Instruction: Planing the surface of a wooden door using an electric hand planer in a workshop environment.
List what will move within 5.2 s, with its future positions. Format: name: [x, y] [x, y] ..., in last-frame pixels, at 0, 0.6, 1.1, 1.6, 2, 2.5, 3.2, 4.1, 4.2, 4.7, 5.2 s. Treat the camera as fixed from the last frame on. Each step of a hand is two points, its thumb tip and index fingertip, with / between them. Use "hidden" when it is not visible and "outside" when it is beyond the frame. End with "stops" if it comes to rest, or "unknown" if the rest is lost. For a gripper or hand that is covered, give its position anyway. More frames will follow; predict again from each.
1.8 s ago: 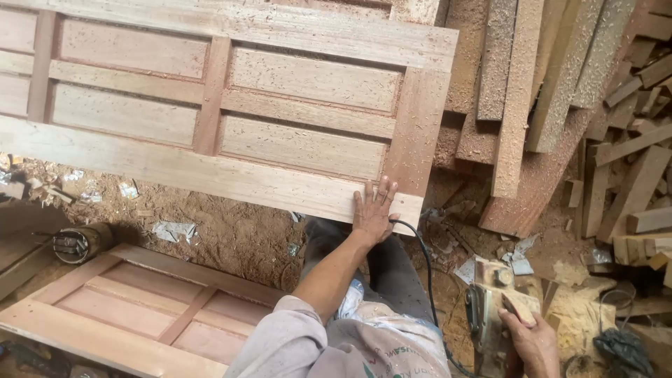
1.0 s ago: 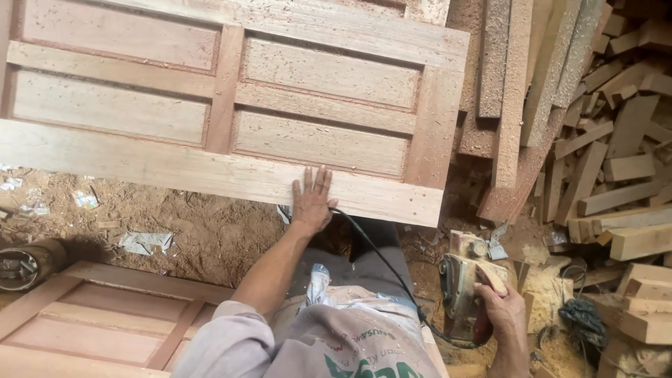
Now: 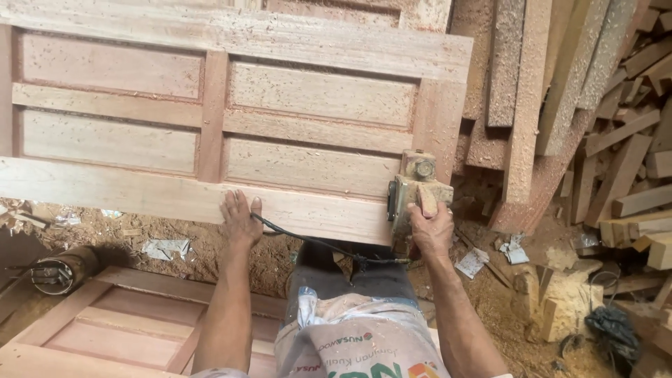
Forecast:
electric hand planer: [418, 202] [432, 116] [438, 164] [447, 175] [458, 153] [440, 149] [172, 221] [181, 70] [191, 54] [179, 202] [170, 130]
black power cord: [315, 243] [319, 203] [325, 227] [336, 210] [342, 220] [334, 209] [136, 312] [102, 197] [84, 180] [62, 224] [76, 200]
left hand: [258, 199]/[240, 193] [262, 200]/[240, 194] [266, 196]/[242, 192] [277, 199]/[251, 196] [281, 201]/[251, 196] [271, 205]/[252, 191] [30, 310]/[52, 307] [19, 200]/[31, 205] [6, 179]/[23, 190] outside/[6, 196] outside
right hand: [401, 206]/[418, 214] [424, 109]/[445, 91] [419, 163]/[440, 162] [431, 182]/[447, 181] [447, 157]/[462, 158] [445, 136]/[458, 129] [160, 216]/[182, 211] [169, 56]/[193, 49] [178, 34]/[196, 29] [167, 210]/[186, 215] [154, 136]/[179, 141]

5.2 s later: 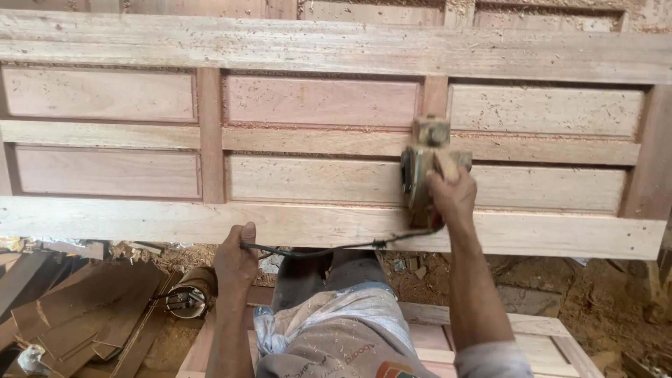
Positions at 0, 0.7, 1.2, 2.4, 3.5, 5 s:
electric hand planer: [430, 170] [367, 169] [162, 214] [163, 237] [155, 114] hidden
black power cord: [331, 250] [257, 261] [126, 270] [119, 265] [128, 210] [322, 276]
left hand: [252, 224]/[251, 242] [164, 269]/[167, 283] [7, 238]/[37, 239] [47, 211]/[34, 205] [45, 210]/[33, 202] [314, 244]/[284, 222]
right hand: [418, 178]/[435, 180] [368, 166]/[381, 156] [158, 216]/[173, 217] [150, 247]/[172, 251] [150, 100]/[160, 91] unknown

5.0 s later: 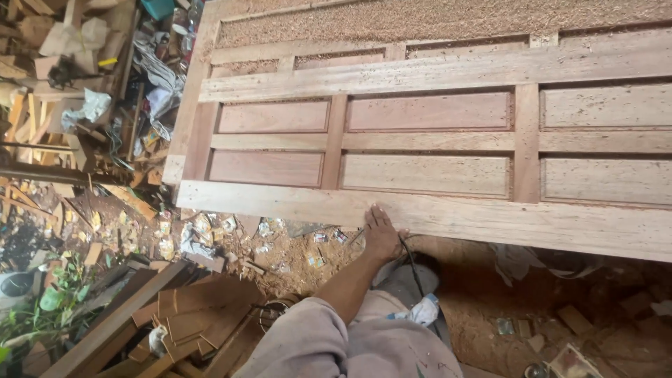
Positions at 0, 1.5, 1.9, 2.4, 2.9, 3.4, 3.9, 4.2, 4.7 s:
electric hand planer: hidden outside outside [596, 143] [474, 142] [373, 139] [360, 129] [545, 127] outside
black power cord: [414, 268] [639, 299] outside [566, 224] [485, 231] [464, 218] [466, 228] [505, 249] outside
left hand: [408, 232]/[380, 212] [567, 229]/[536, 203] [550, 250]/[535, 211] [480, 216]/[462, 214] [424, 210]/[415, 205] [421, 207]/[410, 202] [415, 209]/[411, 201] [429, 219]/[428, 215] [641, 288]/[601, 282]

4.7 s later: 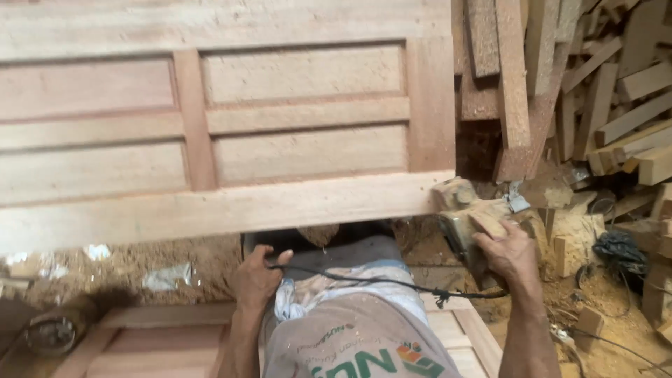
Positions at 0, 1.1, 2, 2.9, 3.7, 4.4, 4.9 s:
electric hand planer: [475, 226] [470, 212] [350, 216] [207, 249] [90, 253] outside outside
black power cord: [373, 280] [424, 289] [336, 310] [184, 360] outside outside outside
left hand: [287, 254]/[270, 250] [364, 293]/[349, 287] [278, 327]/[268, 327] outside outside outside outside
right hand: [477, 233]/[497, 216] [490, 236]/[488, 221] [370, 236]/[368, 220] [222, 262]/[226, 247] [104, 264]/[112, 246] outside outside

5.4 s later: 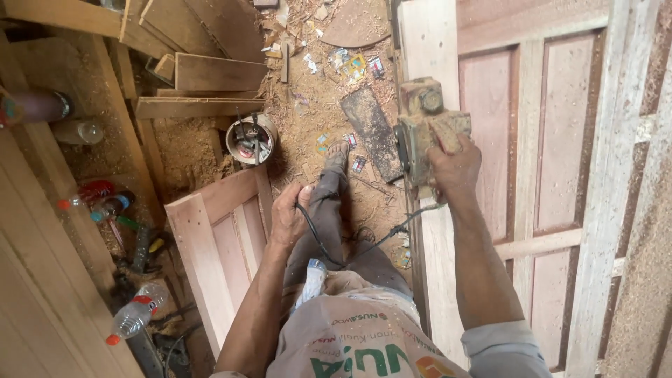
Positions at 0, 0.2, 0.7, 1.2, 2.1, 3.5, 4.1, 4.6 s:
electric hand planer: [430, 131] [424, 88] outside [484, 281] outside outside outside outside
black power cord: [341, 264] [334, 243] [321, 183] [307, 227] outside outside outside outside
left hand: [308, 186]/[311, 194] [297, 173]/[301, 182] [278, 171]/[289, 164] [331, 178]/[333, 174] [410, 364]/[426, 343] outside outside outside
right hand: [424, 155]/[433, 150] [418, 109]/[425, 104] outside [473, 295]/[484, 273] outside outside outside outside

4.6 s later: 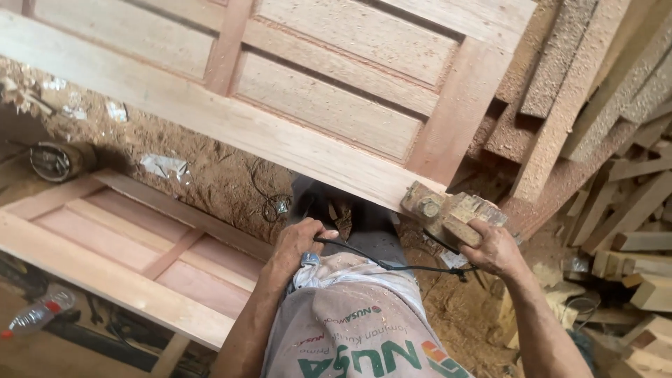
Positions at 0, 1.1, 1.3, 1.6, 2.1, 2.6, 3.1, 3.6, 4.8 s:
electric hand planer: [452, 215] [302, 156] [275, 146] [228, 135] [157, 107] [81, 70] outside outside outside
black power cord: [388, 267] [254, 247] [236, 238] [211, 215] [157, 201] [77, 148] outside outside outside
left hand: [334, 235]/[321, 239] [202, 224]/[198, 235] [181, 226]/[183, 237] [157, 231]/[168, 244] [109, 228]/[129, 240] [32, 168]/[54, 183] outside outside outside
right hand: [458, 251]/[463, 235] [314, 185]/[319, 169] [285, 169]/[291, 154] [237, 149]/[246, 135] [164, 117]/[173, 109] [86, 85]/[100, 74] [1, 47]/[14, 38] outside outside

